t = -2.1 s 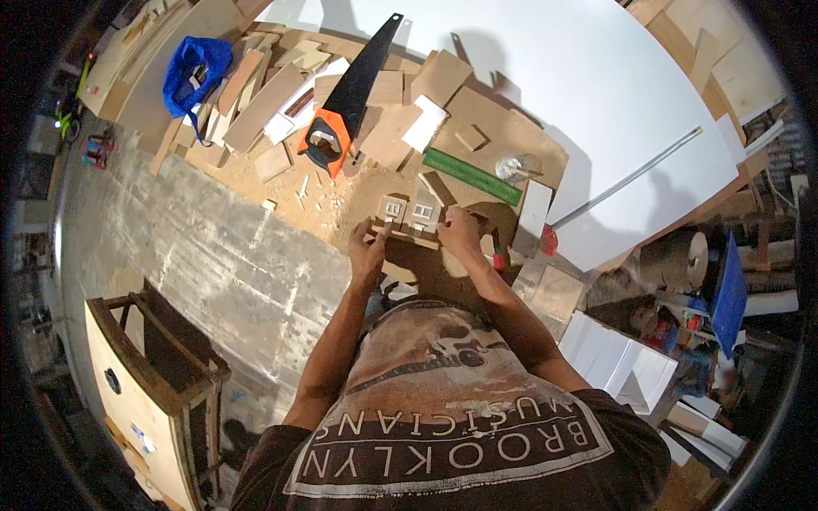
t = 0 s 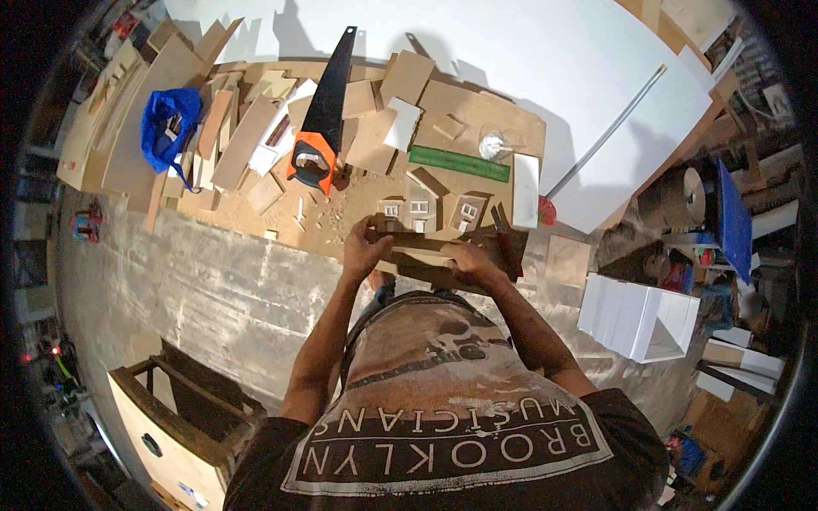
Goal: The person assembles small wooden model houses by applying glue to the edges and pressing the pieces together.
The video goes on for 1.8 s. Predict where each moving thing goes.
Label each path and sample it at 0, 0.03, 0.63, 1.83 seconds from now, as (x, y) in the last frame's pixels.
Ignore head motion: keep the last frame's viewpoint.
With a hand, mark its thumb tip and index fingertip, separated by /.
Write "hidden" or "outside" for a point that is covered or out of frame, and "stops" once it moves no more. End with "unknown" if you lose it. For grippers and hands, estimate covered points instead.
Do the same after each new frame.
left hand: (390, 239)/(376, 217) (390, 239)/(374, 215) (398, 233)/(375, 193) (404, 234)/(379, 195)
right hand: (446, 262)/(445, 252) (445, 262)/(444, 253) (428, 237)/(436, 218) (428, 235)/(430, 216)

